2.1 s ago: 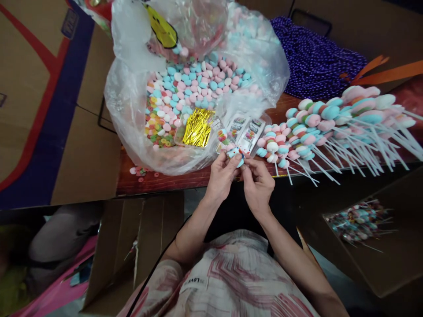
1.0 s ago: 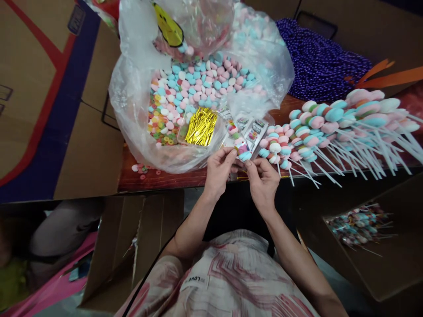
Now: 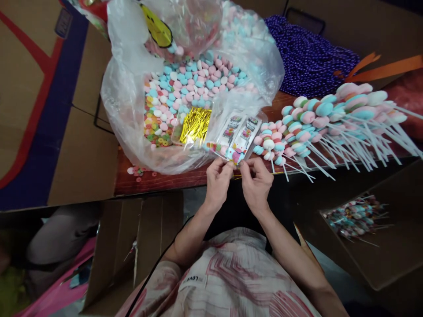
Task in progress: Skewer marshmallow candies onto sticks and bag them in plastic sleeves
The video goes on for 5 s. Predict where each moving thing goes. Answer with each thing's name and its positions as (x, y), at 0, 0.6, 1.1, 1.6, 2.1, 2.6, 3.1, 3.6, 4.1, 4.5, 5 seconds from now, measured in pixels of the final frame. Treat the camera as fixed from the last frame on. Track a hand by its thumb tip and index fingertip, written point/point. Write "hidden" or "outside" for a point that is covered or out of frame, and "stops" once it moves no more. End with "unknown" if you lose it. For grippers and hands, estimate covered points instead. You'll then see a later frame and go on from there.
marshmallow skewer in printed plastic sleeve: (225, 151) (228, 146) (228, 148) (228, 149) (225, 145) (226, 144) stops
left hand: (233, 161)/(229, 169) (232, 156)/(228, 167) (234, 160)/(229, 169) (237, 160)/(230, 169) (230, 146)/(229, 148) (231, 146)/(232, 148) (232, 147)/(235, 148) (231, 143)/(234, 144) (233, 147)/(235, 141) (233, 147)/(237, 143) (233, 149)/(238, 146)
right hand: (241, 162)/(242, 172) (238, 165)/(239, 167) (241, 162)/(243, 174) (244, 164)/(239, 170) (239, 164)/(235, 169) (240, 166)/(235, 159) (241, 165)/(241, 165) (241, 165)/(239, 160) (241, 166)/(233, 155) (242, 166)/(239, 155) (241, 169)/(235, 159)

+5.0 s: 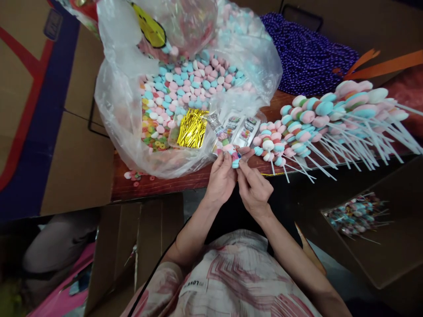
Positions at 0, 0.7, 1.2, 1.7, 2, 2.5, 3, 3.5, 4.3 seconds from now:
left hand: (231, 151)/(236, 148) (233, 151)/(235, 152) (238, 153)/(237, 154) (243, 153)/(242, 156) (235, 148)/(239, 150) (230, 141)/(232, 145) (236, 149)/(233, 151) (236, 146)/(233, 152) (229, 146)/(227, 147)
right hand: (240, 171)/(234, 161) (241, 171)/(237, 156) (241, 168)/(233, 157) (243, 169)/(236, 158) (244, 162)/(241, 154) (234, 165)/(237, 179) (233, 160)/(232, 175) (230, 161)/(232, 175) (232, 162)/(235, 164)

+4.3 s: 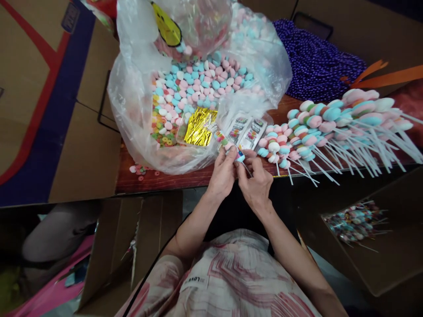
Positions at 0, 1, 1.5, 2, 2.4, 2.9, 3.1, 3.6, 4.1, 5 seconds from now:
left hand: (237, 146)/(235, 147) (236, 150)/(233, 153) (239, 153)/(235, 163) (240, 160)/(233, 172) (235, 154)/(232, 162) (243, 152)/(241, 157) (247, 156)/(242, 160) (237, 155)/(233, 159) (239, 152)/(233, 159) (243, 160)/(235, 170)
right hand: (239, 162)/(241, 164) (247, 169)/(244, 175) (248, 173)/(243, 176) (247, 174)/(240, 176) (248, 173)/(241, 175) (241, 174)/(237, 179) (242, 171)/(237, 177) (246, 167)/(242, 168) (246, 167)/(242, 170) (244, 159)/(251, 175)

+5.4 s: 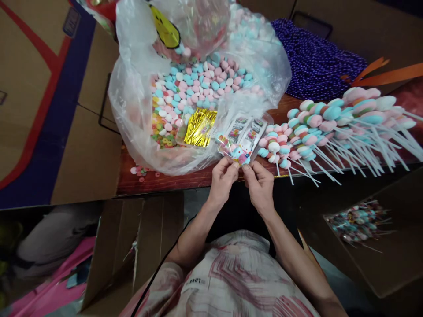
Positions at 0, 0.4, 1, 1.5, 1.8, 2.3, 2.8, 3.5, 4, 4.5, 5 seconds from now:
marshmallow skewer in printed plastic sleeve: (232, 149) (234, 145) (233, 147) (233, 146) (235, 146) (232, 151) (230, 154) (227, 149) (226, 155) (228, 150) (231, 149)
left hand: (240, 162)/(235, 170) (238, 161)/(235, 165) (238, 163)/(234, 157) (233, 163)/(237, 159) (233, 162)/(238, 164) (233, 167)/(235, 169) (233, 170)/(233, 171) (228, 165)/(232, 164) (231, 170)/(233, 174) (231, 166)/(233, 165) (231, 164)/(238, 159)
right hand: (244, 165)/(248, 179) (243, 165)/(243, 177) (242, 164)/(245, 179) (244, 164)/(240, 174) (247, 164)/(243, 176) (244, 167)/(245, 180) (242, 171)/(241, 183) (240, 170)/(240, 182) (241, 171)/(238, 182) (244, 170)/(239, 163) (245, 169)/(241, 160)

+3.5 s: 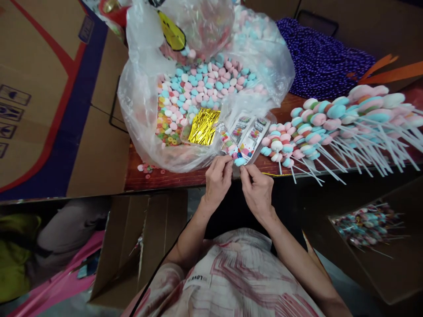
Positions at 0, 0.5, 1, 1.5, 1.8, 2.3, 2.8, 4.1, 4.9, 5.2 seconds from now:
marshmallow skewer in printed plastic sleeve: (230, 147) (228, 154) (231, 148) (234, 147) (234, 146) (241, 145) (244, 151) (251, 145) (240, 144) (241, 144)
left hand: (231, 163)/(235, 162) (234, 168)/(236, 172) (234, 164)/(235, 163) (234, 162)/(240, 157) (235, 160)/(241, 157) (243, 157)/(248, 157) (249, 161)/(251, 163) (251, 165)/(246, 155) (249, 144)/(247, 150) (249, 146)/(247, 153)
right hand: (243, 168)/(242, 180) (243, 169)/(240, 180) (246, 168)/(241, 161) (247, 168)/(244, 158) (250, 167)/(244, 157) (255, 169)/(246, 158) (257, 167)/(254, 158) (257, 165)/(256, 160) (257, 169)/(250, 159) (257, 169)/(251, 156)

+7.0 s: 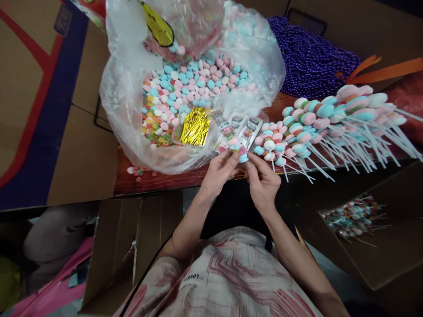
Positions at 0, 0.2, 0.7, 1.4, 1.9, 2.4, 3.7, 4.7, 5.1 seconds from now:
marshmallow skewer in printed plastic sleeve: (233, 143) (227, 144) (225, 146) stops
left hand: (239, 152)/(240, 150) (235, 140)/(235, 141) (239, 147)/(238, 149) (241, 147)/(240, 150) (237, 147)/(238, 148) (242, 152)/(242, 159) (229, 140)/(231, 147) (232, 145)/(232, 149) (240, 151)/(237, 152)
right hand: (247, 164)/(244, 152) (242, 166)/(239, 154) (239, 162)/(238, 158) (239, 167)/(232, 163) (237, 168)/(234, 159) (238, 169)/(230, 155) (234, 165)/(232, 171) (235, 162)/(232, 170) unknown

